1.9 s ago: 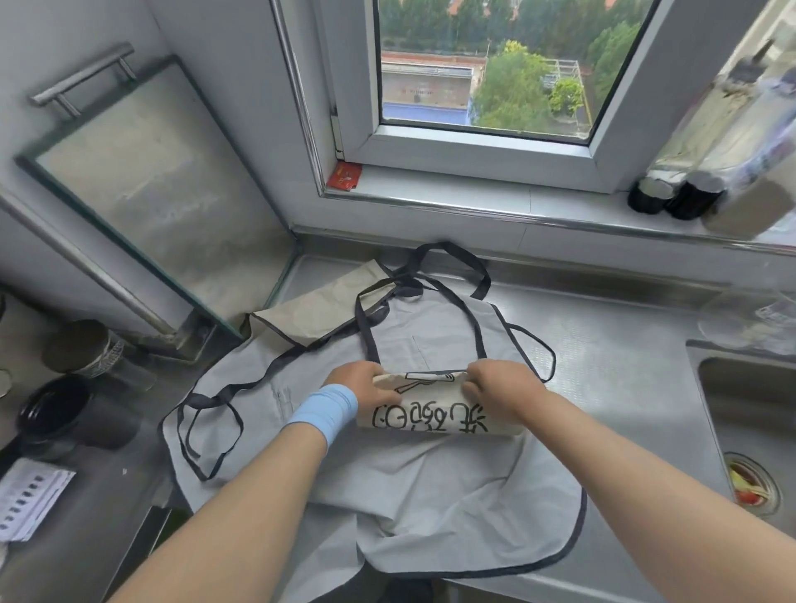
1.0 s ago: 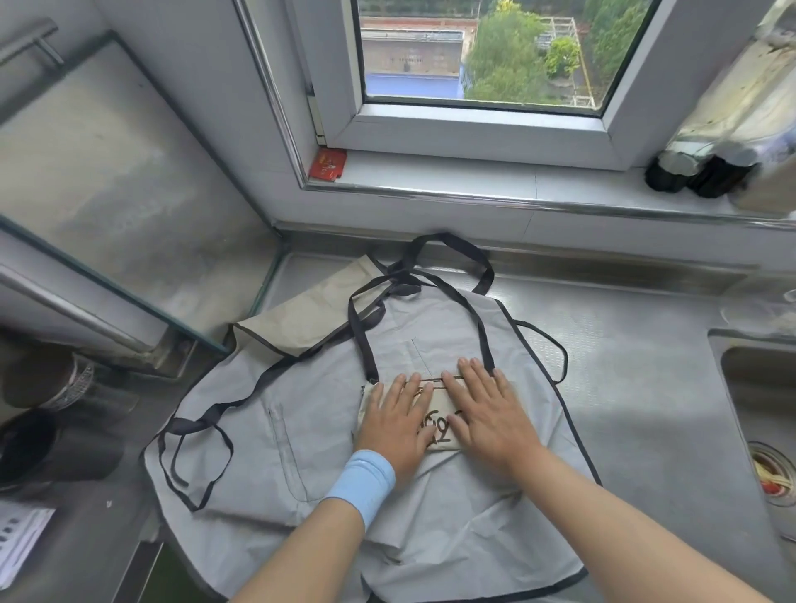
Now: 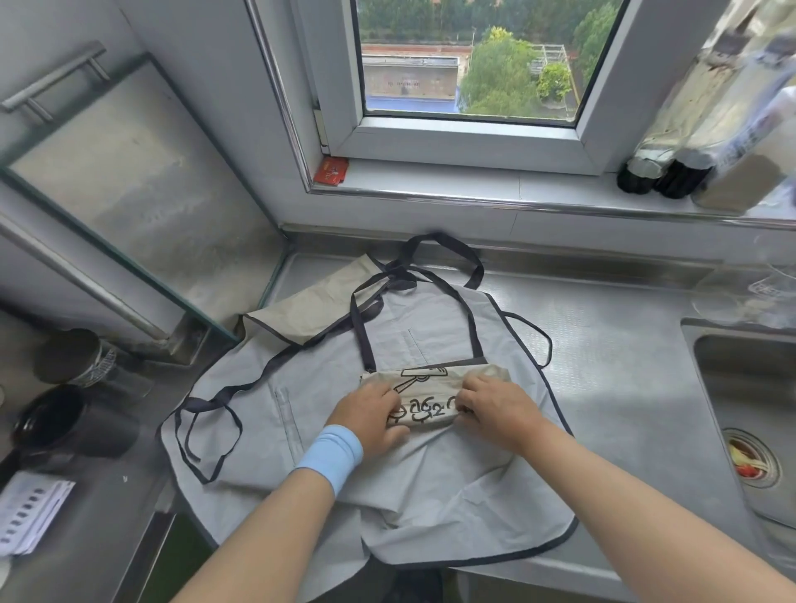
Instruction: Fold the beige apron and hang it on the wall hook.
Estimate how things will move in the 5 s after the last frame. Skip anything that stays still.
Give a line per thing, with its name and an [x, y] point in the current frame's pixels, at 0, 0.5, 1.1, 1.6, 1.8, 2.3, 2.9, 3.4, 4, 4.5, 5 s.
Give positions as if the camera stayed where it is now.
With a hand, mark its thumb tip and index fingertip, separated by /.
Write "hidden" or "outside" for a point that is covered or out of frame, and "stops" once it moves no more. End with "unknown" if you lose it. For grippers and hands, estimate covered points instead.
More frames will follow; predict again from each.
beige apron with black lettering: [432, 395] [421, 389] [427, 387] [420, 376] [422, 373] [428, 371] [423, 353] [428, 328] [445, 342] [328, 283] [208, 250]
left hand: [407, 428]/[396, 407] [393, 390]/[381, 382] [398, 428]/[398, 406] [385, 374]/[386, 373] [385, 367]/[388, 362] [410, 383]/[421, 349] [395, 351]/[407, 352] [410, 364]/[418, 359] [470, 397]/[455, 372] [369, 329]/[371, 273] [261, 294]/[282, 271]
right hand: [459, 413]/[463, 407] [459, 385]/[459, 367] [458, 403]/[459, 390] [453, 360]/[456, 358] [457, 362]/[463, 357] [441, 380]/[431, 350] [440, 350]/[438, 342] [478, 316]/[441, 288] [492, 301]/[468, 279] [362, 248]/[360, 264] [183, 215]/[211, 225]

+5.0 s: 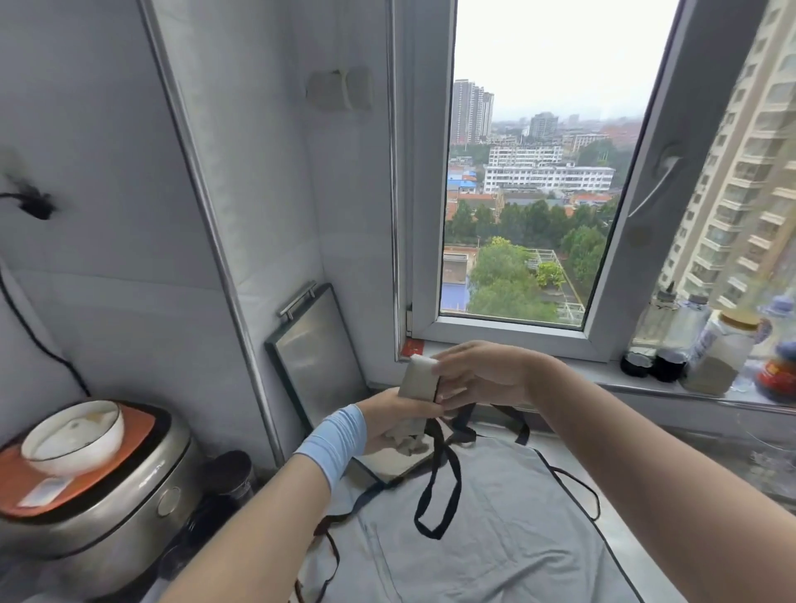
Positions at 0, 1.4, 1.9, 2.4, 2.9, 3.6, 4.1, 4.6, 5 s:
beige apron with black lettering: [419, 394] [431, 439] [368, 376] [423, 438] [438, 482] [442, 581] [435, 589] [443, 570] [451, 582]
left hand: [448, 418]/[444, 408] [416, 457]/[425, 452] [380, 382]/[372, 382] [407, 458]/[419, 435] [427, 489]/[426, 496] [430, 576]/[443, 541] [433, 583]/[440, 583] [432, 558]/[432, 539] [435, 581]/[451, 573]
right hand: [426, 378]/[417, 382] [448, 348]/[454, 353] [422, 375]/[423, 382] [433, 420]/[436, 432] [447, 478]/[443, 479] [449, 567]/[441, 572] [440, 579]/[440, 576] [458, 574]/[451, 564] [465, 587]/[458, 589]

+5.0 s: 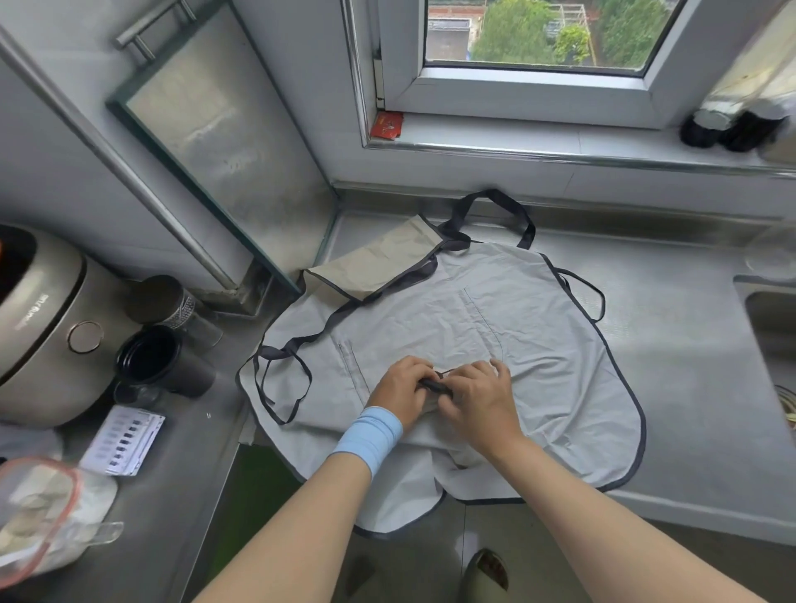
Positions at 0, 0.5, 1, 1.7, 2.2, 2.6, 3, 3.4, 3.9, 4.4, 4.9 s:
beige apron with black lettering: [433, 392] [431, 390] [439, 394] [431, 391] [461, 352] [501, 288] [430, 112] outside outside hidden hidden
left hand: [415, 391]/[433, 383] [426, 387]/[426, 369] [430, 391]/[436, 388] [425, 384]/[422, 364] [461, 354]/[462, 317] [495, 260]/[491, 252] [402, 11]/[409, 48] outside unknown
right hand: [448, 397]/[441, 397] [440, 381]/[448, 396] [440, 377]/[445, 393] [436, 379]/[440, 379] [465, 287]/[465, 291] [484, 192]/[485, 199] outside outside unknown

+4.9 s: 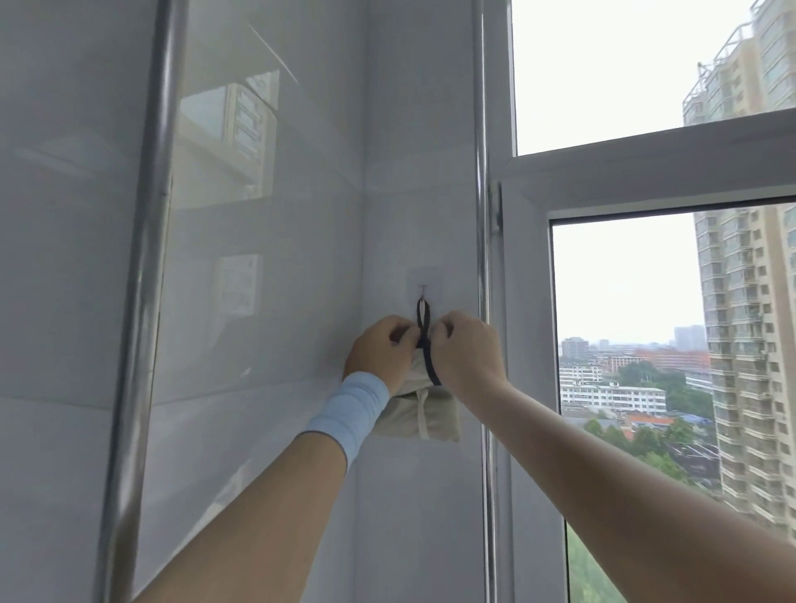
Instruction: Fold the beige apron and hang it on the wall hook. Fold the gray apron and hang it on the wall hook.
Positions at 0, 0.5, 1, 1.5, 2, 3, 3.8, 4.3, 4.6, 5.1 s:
beige apron with black lettering: [422, 369] [429, 362] [431, 367] [424, 387] [434, 388] hidden hidden hidden hidden hidden
left hand: [418, 329]/[420, 337] [450, 364]/[426, 323] [426, 375]/[425, 341] [411, 384]/[407, 357] [422, 411]/[412, 371] unknown
right hand: [446, 325]/[436, 342] [449, 327]/[438, 329] [450, 378]/[435, 344] [460, 414]/[438, 377] [479, 428]/[456, 391] unknown

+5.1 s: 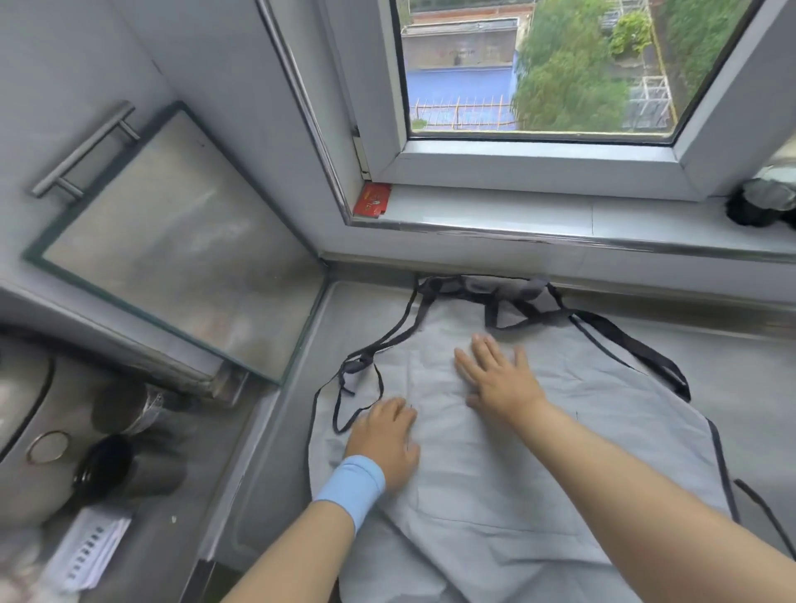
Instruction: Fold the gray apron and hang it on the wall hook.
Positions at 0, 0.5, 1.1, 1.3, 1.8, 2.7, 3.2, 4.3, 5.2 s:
gray apron with black trim and tan reverse: [491, 454] [523, 436] [517, 477] [525, 494] [528, 573] [490, 588] outside [534, 481] [508, 472]
left hand: [416, 440]/[415, 408] [409, 442]/[414, 409] [398, 553]/[415, 539] [383, 555]/[404, 543] outside outside outside/[418, 600] [418, 489]/[419, 436] [392, 550]/[411, 522]
right hand: [469, 389]/[460, 345] [455, 445]/[457, 394] [458, 601]/[465, 563] [495, 582]/[481, 567] outside outside [457, 601]/outside [472, 499]/[464, 436] outside/[417, 586]

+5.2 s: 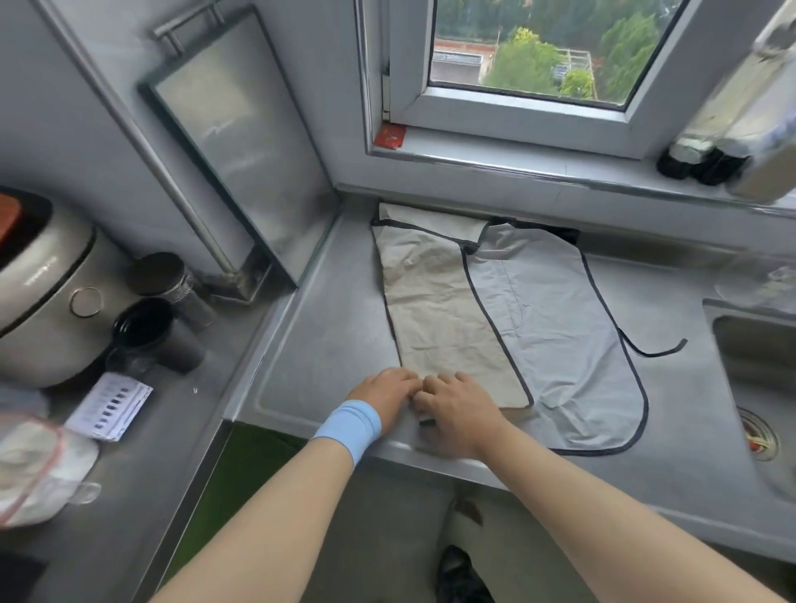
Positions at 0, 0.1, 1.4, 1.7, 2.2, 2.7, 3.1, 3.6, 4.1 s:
gray apron with black trim and tan reverse: [504, 329] [504, 332] [482, 348] [476, 349] [482, 345] [442, 356] [420, 351] [428, 344] [429, 306]
left hand: [408, 395]/[421, 382] [401, 403]/[422, 384] [472, 438]/[472, 407] [503, 430]/[505, 400] [523, 411]/[512, 375] [460, 331]/[452, 344] [374, 350]/[368, 343] [466, 285]/[465, 283] [435, 238]/[431, 247]
right hand: [432, 438]/[430, 418] [431, 436]/[429, 425] [517, 432]/[499, 401] [569, 428]/[598, 402] [575, 394]/[578, 396] [436, 363]/[432, 365] [464, 349]/[450, 334] [488, 284]/[486, 278] [429, 226]/[434, 235]

